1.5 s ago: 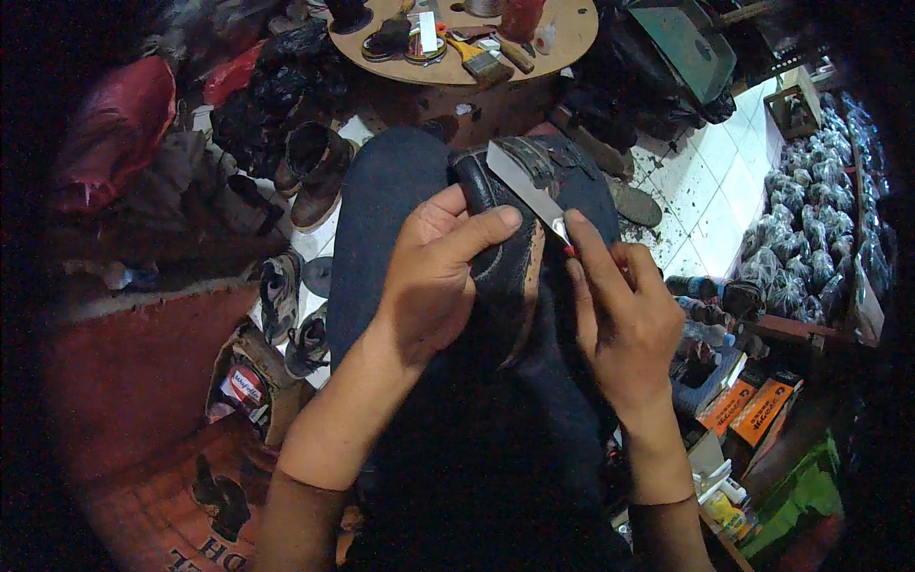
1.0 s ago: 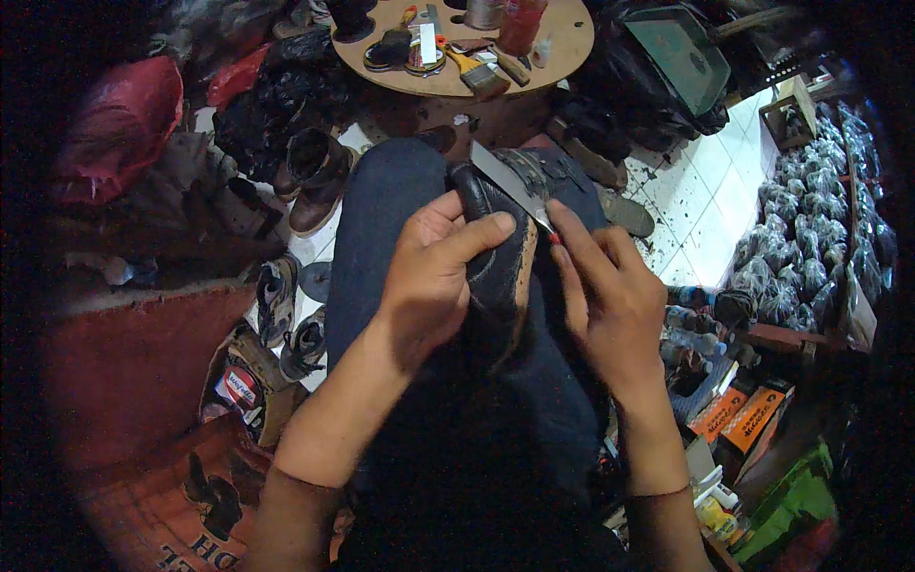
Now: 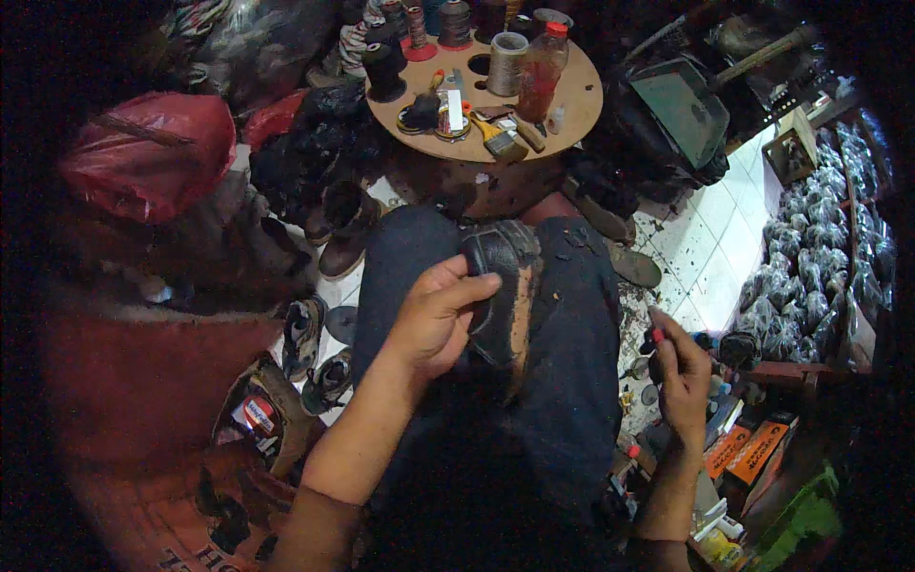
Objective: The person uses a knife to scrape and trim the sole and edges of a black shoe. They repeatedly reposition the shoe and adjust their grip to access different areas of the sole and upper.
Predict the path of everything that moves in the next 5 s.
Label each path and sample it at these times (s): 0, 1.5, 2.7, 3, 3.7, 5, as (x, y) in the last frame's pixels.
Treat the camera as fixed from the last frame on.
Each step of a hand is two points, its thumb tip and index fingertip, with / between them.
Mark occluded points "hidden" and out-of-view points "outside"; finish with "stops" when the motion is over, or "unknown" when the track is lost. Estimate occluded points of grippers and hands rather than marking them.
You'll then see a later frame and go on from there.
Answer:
black leather shoe: (503, 293) (476, 263) (525, 263) (504, 247) (462, 207) (458, 222)
red utility knife: (656, 329) (564, 224) (618, 227) (633, 228) (647, 252) (587, 268)
left hand: (494, 277)/(510, 252) (492, 278)/(498, 246) (511, 278)/(494, 228) (513, 231)/(512, 207) (447, 200)/(451, 200) (437, 207)/(443, 207)
right hand: (658, 336)/(656, 310) (495, 285)/(520, 233) (547, 241)/(566, 221) (581, 230)/(582, 223) (622, 253)/(621, 268) (572, 276)/(581, 286)

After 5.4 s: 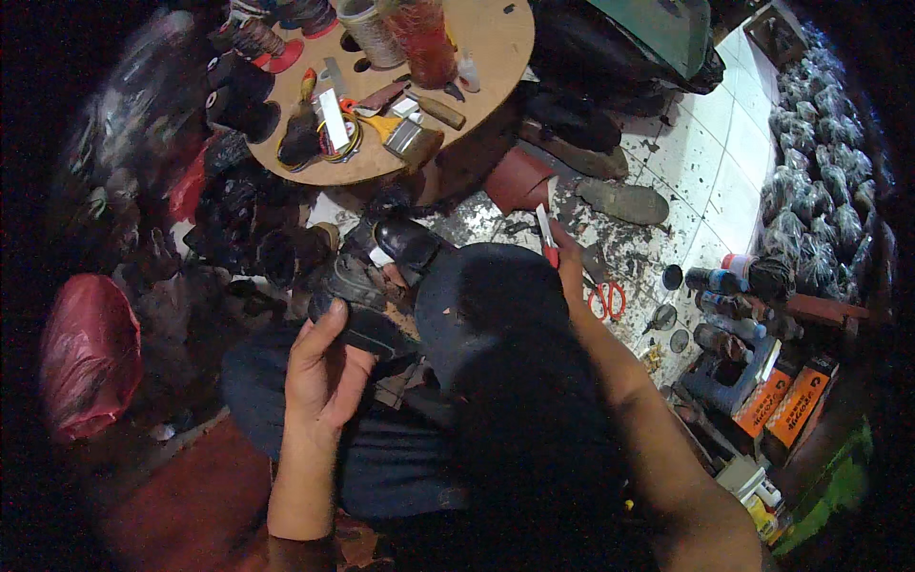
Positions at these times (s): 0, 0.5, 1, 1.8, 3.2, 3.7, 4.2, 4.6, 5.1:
black leather shoe: (366, 305) (322, 315) (341, 340) (373, 332) (377, 359) (362, 380) (377, 470) (357, 563) (357, 563)
red utility knife: (548, 239) (532, 227) (556, 255) (556, 255) (556, 255) (612, 249) (668, 245) (533, 370) (513, 314)
reddish-brown sandpaper stick: hidden hidden (565, 152) (571, 247) (550, 251) (592, 256) (683, 268) (570, 459) (513, 442)
left hand: (333, 299)/(357, 283) (331, 305)/(345, 291) (308, 331)/(338, 302) (323, 342)/(346, 299) (315, 356)/(338, 325) (307, 309)/(356, 283) (303, 316)/(362, 286) (480, 508)/(460, 453) (488, 482)/(471, 446)
right hand: (547, 260)/(552, 238) (539, 226)/(549, 208) (583, 158)/(589, 154) (599, 280)/(613, 268) (555, 261)/(564, 252) (550, 268)/(558, 266) (685, 296)/(671, 277) (540, 501)/(547, 462) (517, 480)/(534, 451)

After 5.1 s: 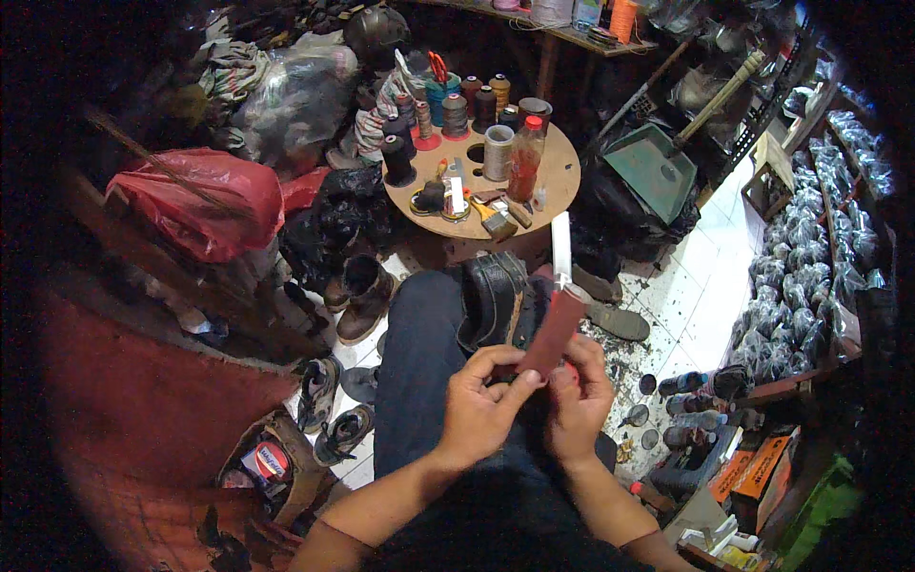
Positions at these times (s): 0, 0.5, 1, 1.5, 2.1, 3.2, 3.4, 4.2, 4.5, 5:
red utility knife: (562, 265) (585, 308) (518, 280) (555, 295) (569, 290) (578, 294) (531, 270) (540, 325) (521, 264) (522, 292)
reddish-brown sandpaper stick: (552, 335) (499, 269) (502, 273) (498, 270) (500, 270) (502, 270) (497, 282) (499, 273) stops
left hand: (530, 370)/(523, 347) (482, 290)/(478, 285) (482, 296)/(481, 293) stops
right hand: (550, 367)/(561, 347) (599, 338)/(582, 320) (542, 324)/(547, 302) (575, 333)/(582, 311) (589, 334)/(595, 311) (595, 334)/(601, 315) (565, 325)/(571, 301) (592, 380)/(575, 338) (581, 345)/(563, 299) (577, 361)/(555, 311)

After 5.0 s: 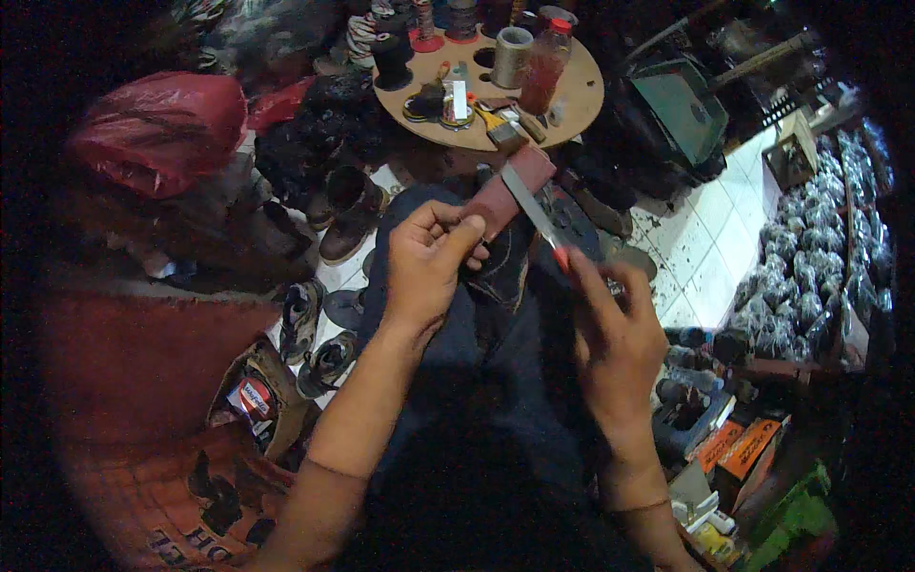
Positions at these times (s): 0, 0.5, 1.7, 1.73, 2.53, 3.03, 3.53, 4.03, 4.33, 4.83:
black leather shoe: (503, 269) (503, 269) (503, 269) (503, 269) (514, 223) (501, 220) (505, 219) (510, 212) (516, 214) (521, 217)
red utility knife: (542, 225) (559, 270) (533, 205) (542, 230) (661, 283) (581, 282) (565, 285) (588, 274) (593, 283) (599, 279)
left hand: (480, 220)/(477, 220) (476, 217)/(472, 222) (479, 221)/(474, 224) (477, 220)/(472, 223) (491, 230)/(473, 211) (496, 239)/(485, 212) (497, 227)/(486, 206) (502, 227)/(495, 205) (509, 228)/(509, 203) (525, 215)/(524, 205)
right hand: (596, 315)/(580, 252) (610, 352)/(594, 288) (600, 295)/(586, 224) (609, 316)/(598, 248) (638, 269)/(654, 270) (567, 297)/(585, 293) (558, 295)/(572, 299) (579, 295)/(589, 284) (582, 296)/(586, 294) (603, 294)/(599, 300)

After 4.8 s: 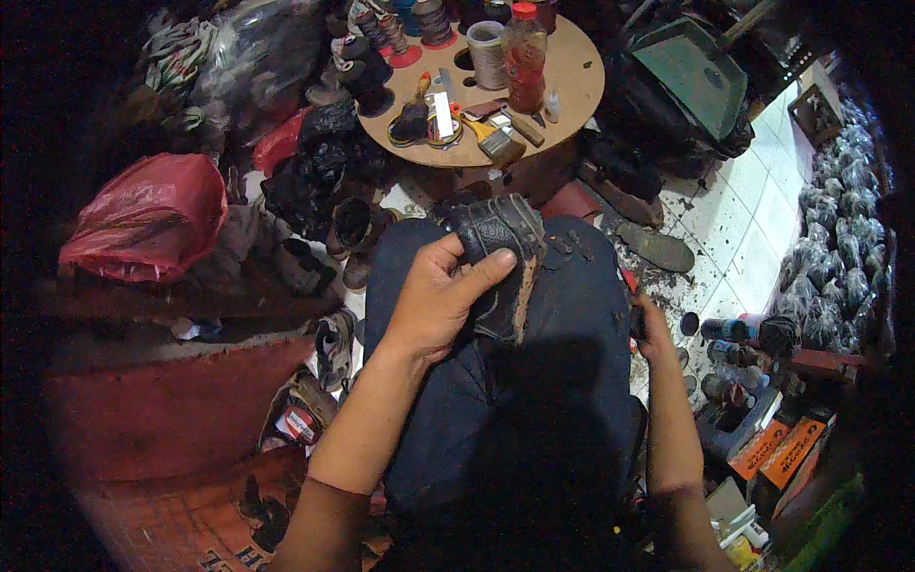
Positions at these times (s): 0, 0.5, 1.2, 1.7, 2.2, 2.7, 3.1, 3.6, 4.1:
black leather shoe: (500, 262) (452, 302) (428, 280) (435, 272) (443, 246) (471, 286) (447, 269) (448, 272) (444, 255)
dark wide-bladed knife: (638, 322) (470, 554) (397, 367) (398, 350) (308, 385) (397, 177) (294, 413) (359, 369) (349, 350)
left hand: (507, 256)/(510, 239) (426, 286)/(426, 270) (425, 287)/(429, 265) (437, 286)/(444, 268) (451, 260)/(453, 248) (466, 277)/(459, 259) (435, 272)/(443, 254) (439, 272)/(443, 255) (444, 253)/(447, 240)
right hand: (634, 297)/(631, 302) (666, 336)/(648, 298) (486, 364)/(478, 314) (494, 340)/(484, 294) (482, 300)/(471, 258) (511, 162)/(504, 145) (514, 335)/(499, 291) (515, 323)/(493, 281) (504, 291)/(485, 253)

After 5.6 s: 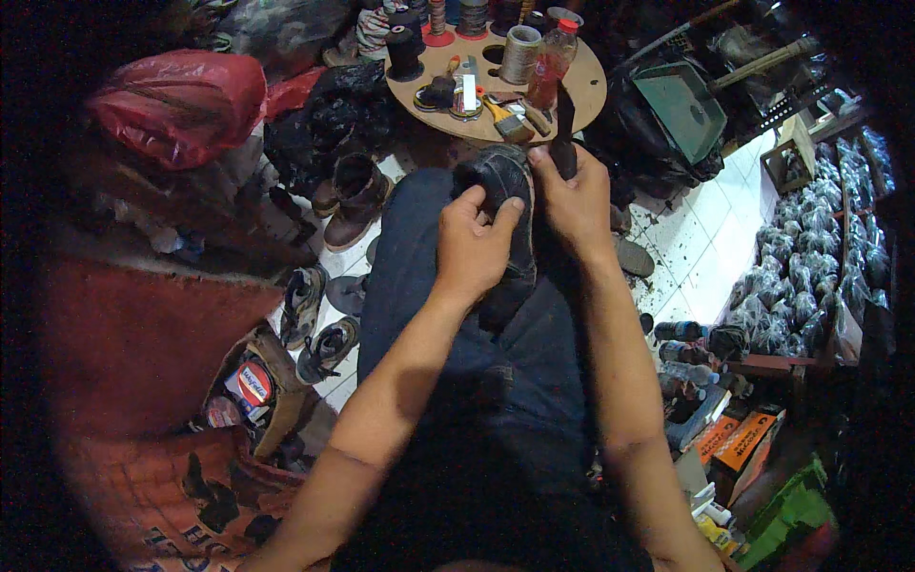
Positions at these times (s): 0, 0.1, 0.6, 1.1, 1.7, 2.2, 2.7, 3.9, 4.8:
black leather shoe: (503, 214) (508, 219) (509, 251) (520, 254) (521, 253) (523, 251) (523, 258) (516, 260) (510, 261)
dark wide-bladed knife: (565, 136) (594, 137) (658, 231) (551, 248) (549, 223) (542, 207) (554, 217) (546, 220) (552, 175)
left hand: (519, 205)/(518, 201) (518, 215)/(517, 209) (524, 222)/(525, 214) (523, 215)/(535, 210) (532, 217)/(537, 207) (529, 202)/(534, 197) (529, 205)/(537, 202) (532, 219)/(538, 212) (518, 217)/(533, 208)
right hand: (536, 153)/(544, 153) (573, 125)/(584, 131) (639, 238)/(651, 216) (569, 278)/(563, 239) (569, 247)/(560, 218) (555, 228)/(556, 204) (569, 235)/(562, 218) (568, 239)/(572, 212) (545, 215)/(542, 180)

